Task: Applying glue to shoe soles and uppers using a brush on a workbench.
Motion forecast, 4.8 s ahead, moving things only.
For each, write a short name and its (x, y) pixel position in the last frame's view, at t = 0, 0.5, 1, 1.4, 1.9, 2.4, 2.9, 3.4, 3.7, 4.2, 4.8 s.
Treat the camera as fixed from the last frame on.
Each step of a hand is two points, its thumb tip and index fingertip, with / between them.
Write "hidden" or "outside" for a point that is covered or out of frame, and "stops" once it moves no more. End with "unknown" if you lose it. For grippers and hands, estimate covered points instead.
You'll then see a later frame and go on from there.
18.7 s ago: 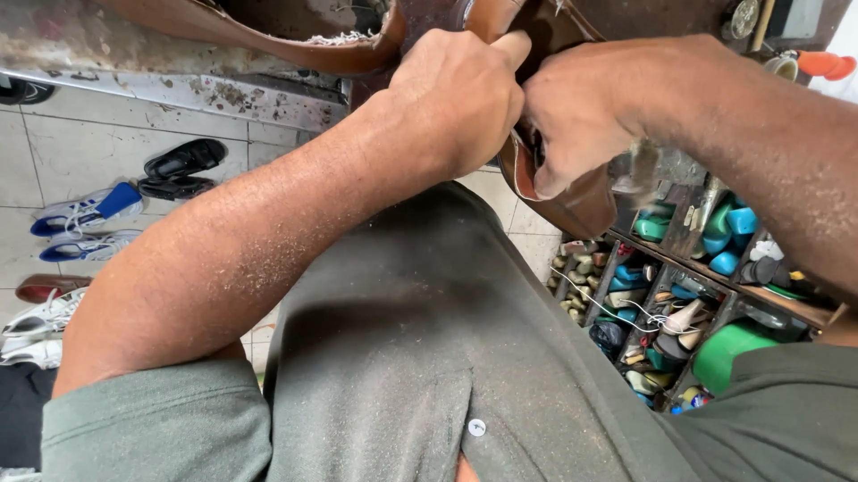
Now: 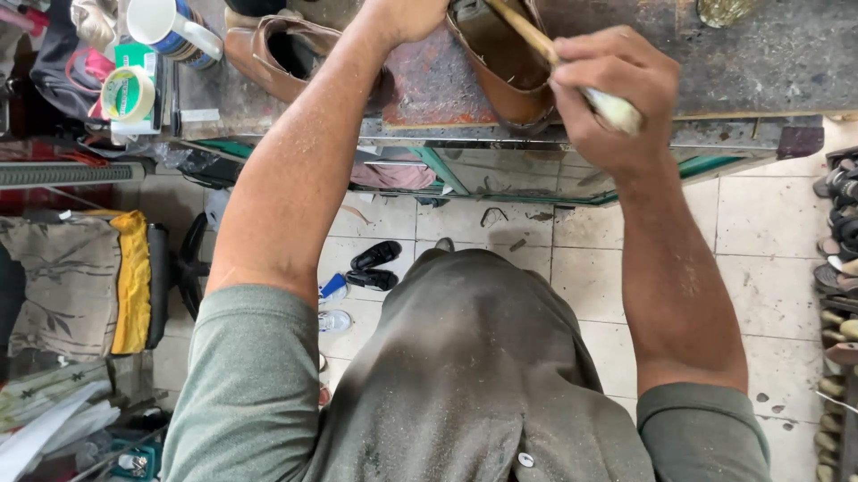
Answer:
brown leather shoe: hidden hidden (510, 44) (519, 48) (499, 125) (484, 120) (491, 116) (492, 116) (496, 119) (499, 112) (493, 106)
wooden-handled glue brush: (552, 54) (568, 51) (540, 31) outside (567, 40) (508, 87) (553, 77) (569, 81) (591, 62) (541, 100) (552, 102)
right hand: (548, 71)/(554, 76) (567, 64)/(577, 71) (541, 46)/(544, 48) outside (569, 17)/(584, 18) (508, 101)/(517, 102) (569, 71)/(570, 76) (592, 64)/(598, 66) (626, 41)/(629, 44) (549, 117)/(553, 121) (559, 119)/(571, 120)

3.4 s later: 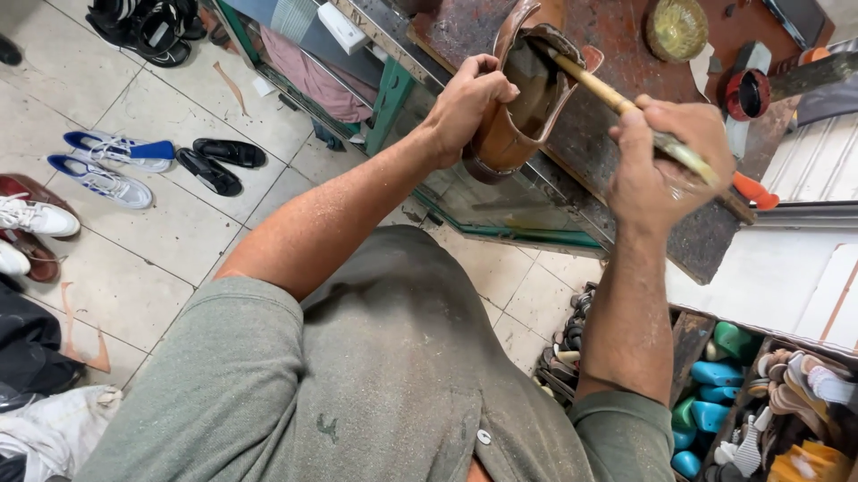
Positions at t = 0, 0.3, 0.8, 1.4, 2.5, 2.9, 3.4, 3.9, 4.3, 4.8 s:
brown leather shoe: (521, 91) (523, 96) (532, 92) (535, 83) (537, 93) (540, 97) (540, 116) (526, 134) (531, 123) (540, 106)
wooden-handled glue brush: (619, 104) (627, 105) (585, 105) (615, 108) (578, 101) (574, 107) (554, 160) (545, 186) (549, 171) (544, 165)
left hand: (510, 91)/(510, 71) (511, 99)/(512, 76) (524, 79)/(519, 63) (528, 56)/(518, 59) (536, 84)/(529, 76) (534, 97)/(533, 87) (531, 140)/(506, 77) (523, 181)/(496, 95) (513, 180)/(489, 96) (510, 165)/(501, 80)
right hand: (640, 105)/(650, 108) (655, 109)/(660, 111) (580, 121)/(581, 126) (611, 124)/(613, 131) (572, 128)/(563, 132) (557, 129)/(566, 120) (544, 191)/(556, 164) (542, 220)/(553, 178) (539, 209)/(552, 172) (530, 208)/(538, 183)

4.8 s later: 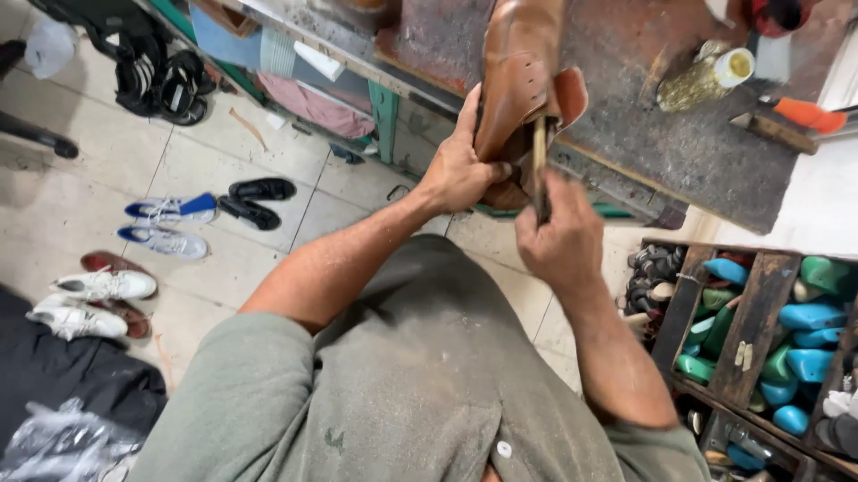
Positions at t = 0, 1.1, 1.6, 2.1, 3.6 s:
brown leather shoe: (523, 96) (501, 96) (473, 99) (443, 111) (451, 62)
wooden-handled glue brush: (540, 158) (488, 185) (504, 180) (585, 92) hidden
left hand: (505, 165)/(477, 80) (490, 173)/(463, 91) (474, 148)/(466, 80) (426, 132)/(443, 82) (474, 124)/(490, 119)
right hand: (535, 205)/(538, 177) (481, 217)/(486, 174) (520, 249)/(500, 212) (594, 137)/(595, 124) (490, 57)/(497, 62)

